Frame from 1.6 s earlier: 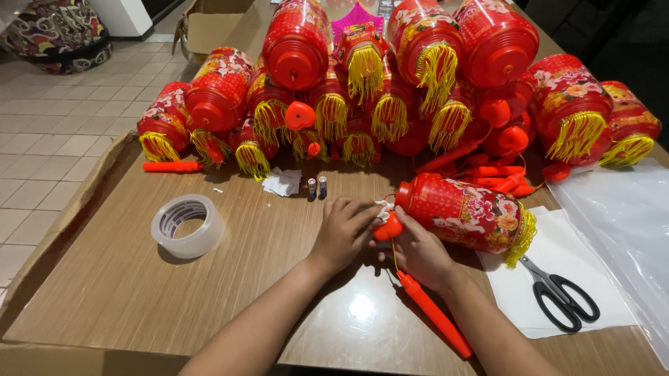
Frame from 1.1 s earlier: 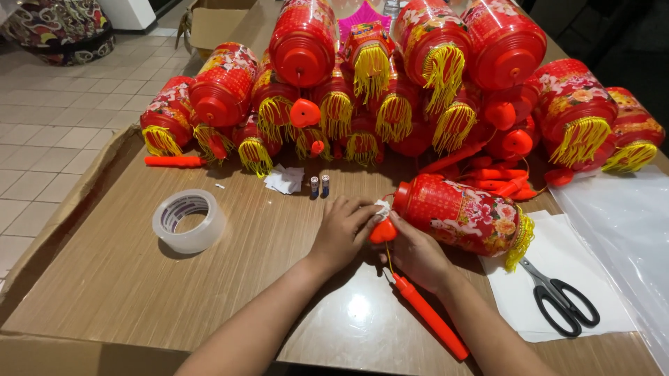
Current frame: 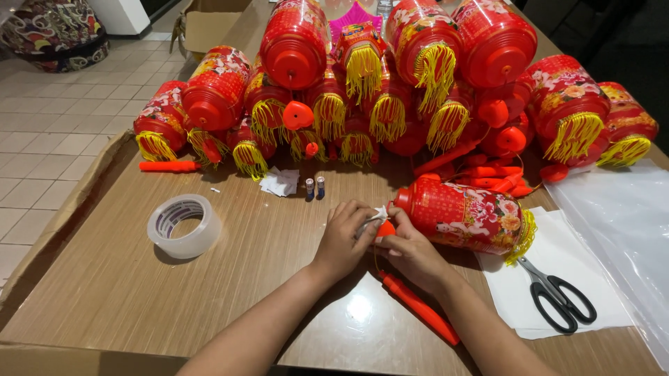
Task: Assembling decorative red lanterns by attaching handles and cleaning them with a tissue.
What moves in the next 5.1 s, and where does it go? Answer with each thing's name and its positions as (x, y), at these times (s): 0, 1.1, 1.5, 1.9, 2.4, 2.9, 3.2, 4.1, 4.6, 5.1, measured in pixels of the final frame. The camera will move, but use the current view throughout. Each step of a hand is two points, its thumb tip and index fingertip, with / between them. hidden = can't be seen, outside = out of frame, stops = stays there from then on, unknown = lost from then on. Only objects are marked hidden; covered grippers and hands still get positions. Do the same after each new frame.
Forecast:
red floral lantern with yellow tassel: (464, 216) (464, 216) (464, 216) (464, 216) (464, 216) (464, 216) (464, 216) (451, 210) (416, 223) (428, 217)
red stick handle with heart-shaped connector: (420, 308) (420, 310) (418, 307) (423, 309) (433, 312) (429, 310) (431, 317) (419, 338) stops
crumpled white tissue: (377, 216) (390, 228) (379, 216) (382, 215) (383, 216) (366, 203) (383, 221) (348, 198) (352, 202) (377, 217)
left hand: (379, 222)/(379, 218) (386, 247)/(389, 235) (376, 232)/(379, 220) (377, 230)/(381, 218) (379, 232)/(384, 219) (362, 211)/(367, 204) (381, 234)/(384, 223) (349, 200)/(351, 196) (356, 209)/(355, 197) (379, 240)/(377, 234)
right hand: (375, 243)/(380, 215) (406, 200)/(372, 205) (393, 219)/(379, 209) (392, 217)/(380, 214) (393, 217)/(377, 227) (389, 210)/(374, 226) (392, 214)/(370, 223) (426, 237)/(445, 175) (406, 260)/(407, 198) (419, 255)/(422, 193)

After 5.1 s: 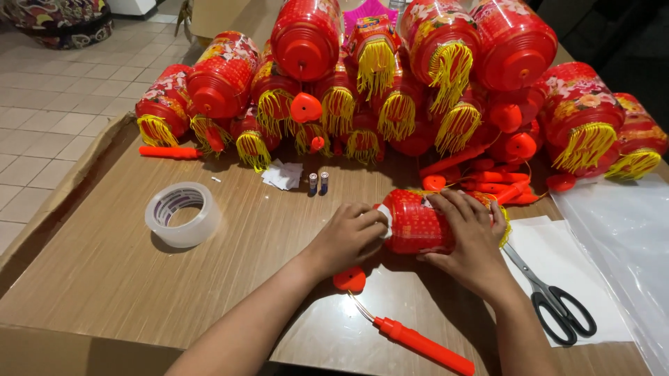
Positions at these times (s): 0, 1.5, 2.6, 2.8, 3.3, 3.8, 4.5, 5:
red floral lantern with yellow tassel: (435, 221) (425, 218) (421, 218) (414, 225) (425, 212) (429, 207) (424, 216) (422, 220)
red stick handle with heart-shaped connector: (424, 346) (418, 344) (386, 346) (383, 355) (380, 345) (375, 340) (375, 337) (381, 340)
crumpled white tissue: (383, 218) (355, 199) (367, 197) (359, 191) (365, 205) (351, 196) (369, 199) (381, 209)
left hand: (383, 241)/(381, 235) (348, 192)/(355, 197) (367, 212)/(369, 202) (357, 199)/(358, 196) (369, 214)/(371, 206) (356, 197)/(357, 195) (371, 216)/(371, 205) (383, 228)/(385, 215)
right hand: (423, 259)/(430, 197) (423, 264)/(441, 195) (419, 267)/(445, 188) (411, 270)/(430, 196) (416, 255)/(446, 189) (418, 247)/(453, 186) (409, 259)/(435, 198) (405, 259)/(426, 202)

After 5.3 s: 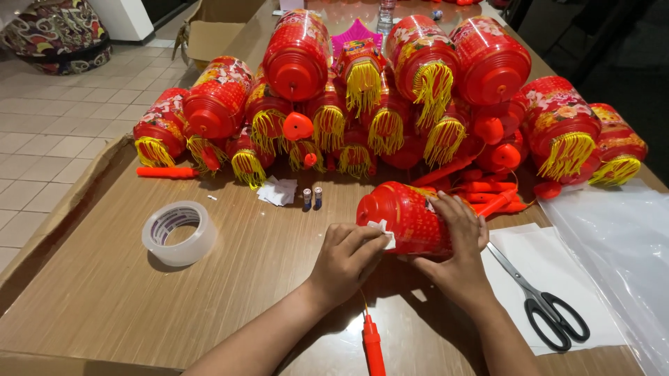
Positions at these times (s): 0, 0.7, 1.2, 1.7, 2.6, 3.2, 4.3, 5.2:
red stick handle with heart-shaped connector: (373, 349) (363, 315) (360, 297) (362, 310) (364, 293) (366, 313) (365, 295) (377, 301)
crumpled white tissue: (384, 234) (358, 218) (358, 210) (384, 238) (356, 210) (383, 239) (353, 218) (375, 232)
left hand: (383, 247)/(387, 238) (364, 231)/(367, 219) (361, 225)/(363, 216) (383, 246)/(386, 240) (355, 222)/(359, 215) (377, 245)/(382, 238) (357, 221)/(357, 213) (374, 238)/(376, 229)
right hand: (404, 261)/(431, 203) (414, 263)/(441, 196) (411, 269)/(432, 201) (404, 262)/(429, 203) (410, 274)/(428, 206) (403, 266)/(429, 202) (404, 270)/(433, 197) (411, 255)/(449, 194)

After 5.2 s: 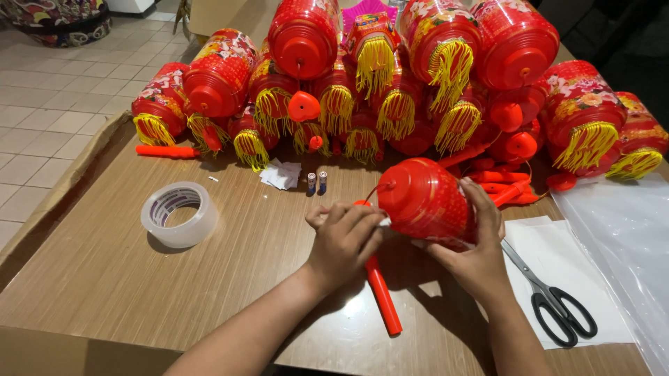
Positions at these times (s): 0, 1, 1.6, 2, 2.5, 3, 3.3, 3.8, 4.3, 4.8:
red floral lantern with yellow tassel: (431, 206) (406, 225) (417, 223) (411, 227) (409, 229) (414, 228) (407, 231) (409, 224) (421, 226) (422, 235)
red stick handle with heart-shaped connector: (382, 292) (393, 298) (393, 298) (393, 298) (393, 298) (393, 298) (393, 298) (398, 295) (394, 290) (382, 252)
crumpled white tissue: (383, 221) (350, 200) (385, 233) (368, 213) (358, 207) (390, 228) (354, 205) (344, 202) (357, 202) (443, 288)
left hand: (382, 227)/(383, 218) (357, 199)/(359, 197) (386, 250)/(384, 239) (373, 222)/(372, 213) (363, 208)/(367, 202) (386, 241)/(389, 227) (362, 202)/(362, 201) (355, 196)/(353, 203) (356, 214)/(358, 203) (442, 307)/(451, 300)
right hand: (419, 246)/(463, 184) (402, 264)/(411, 210) (409, 263)/(417, 209) (400, 266)/(409, 211) (401, 266)/(411, 212) (399, 266)/(412, 209) (398, 268)/(406, 214) (401, 269)/(425, 202) (428, 240)/(448, 189) (451, 212)/(412, 214)

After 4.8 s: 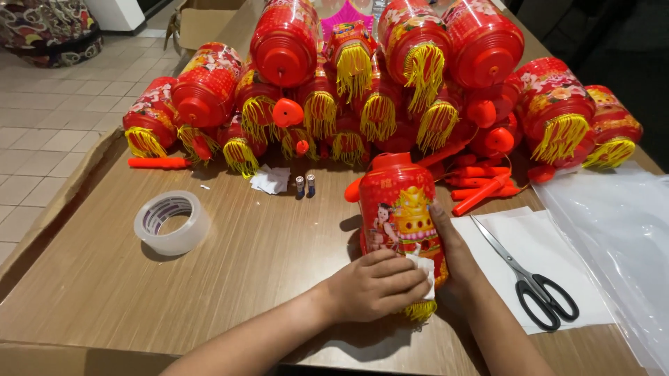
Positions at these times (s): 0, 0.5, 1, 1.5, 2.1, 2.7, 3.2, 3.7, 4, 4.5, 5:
red floral lantern with yellow tassel: (402, 228) (400, 230) (413, 219) (409, 220) (392, 233) (395, 243) (406, 225) (406, 232) (412, 224) (395, 231) (399, 240)
red stick handle with heart-shaped connector: (364, 245) (354, 294) (352, 273) (352, 277) (352, 280) (358, 280) (366, 299) (378, 289) (368, 291) (368, 295) (372, 289)
crumpled white tissue: (422, 276) (402, 217) (385, 232) (402, 223) (387, 210) (378, 206) (413, 249) (389, 217) (402, 231) (372, 202) (398, 229)
left hand: (422, 294)/(430, 287) (402, 237)/(405, 226) (384, 227)/(393, 223) (390, 248)/(401, 233) (378, 226)/(381, 215) (373, 225)/(378, 211) (408, 266)/(412, 252) (383, 237)/(387, 223) (395, 250)/(401, 237) (366, 217)/(371, 204) (390, 249)/(396, 237)
right hand: (426, 203)/(393, 209) (425, 197)/(397, 204) (449, 184)/(413, 195) (436, 191)/(402, 202) (424, 200)/(388, 213) (421, 202)/(391, 218) (426, 197)/(395, 212) (423, 202)/(393, 217) (424, 200)/(395, 216) (428, 204)/(399, 211) (427, 218)/(399, 233)

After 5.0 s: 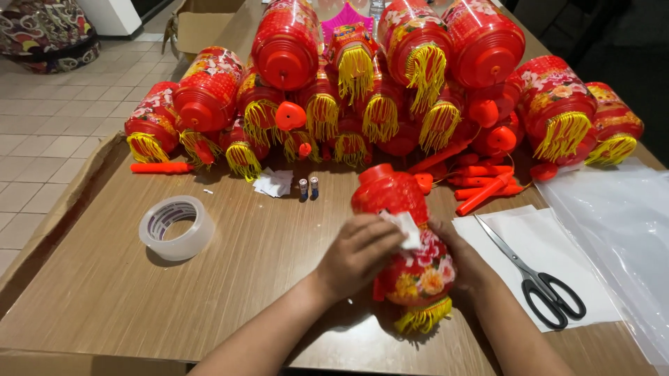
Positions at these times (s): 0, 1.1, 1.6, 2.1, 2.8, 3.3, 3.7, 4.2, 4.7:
red floral lantern with yellow tassel: (403, 240) (404, 245) (408, 248) (415, 231) (412, 239) (413, 240) (405, 240) (417, 246) (418, 240)
crumpled white tissue: (403, 230) (393, 214) (409, 236) (428, 261) (403, 226) (399, 225) (392, 217) (419, 251) (414, 240)
left hand: (395, 249)/(402, 238) (389, 238)/(392, 221) (403, 258)/(408, 243) (422, 286)/(428, 269) (398, 252)/(400, 232) (391, 247)/(396, 229) (386, 241)/(390, 225) (411, 272)/(416, 257) (406, 267)/(409, 247)
right hand: (431, 218)/(404, 233) (431, 210)/(395, 224) (432, 205)/(396, 216) (441, 196)/(412, 198) (439, 199)/(408, 201) (443, 201)/(408, 208) (437, 205)/(400, 220) (435, 203)/(398, 211) (434, 207)/(398, 213)

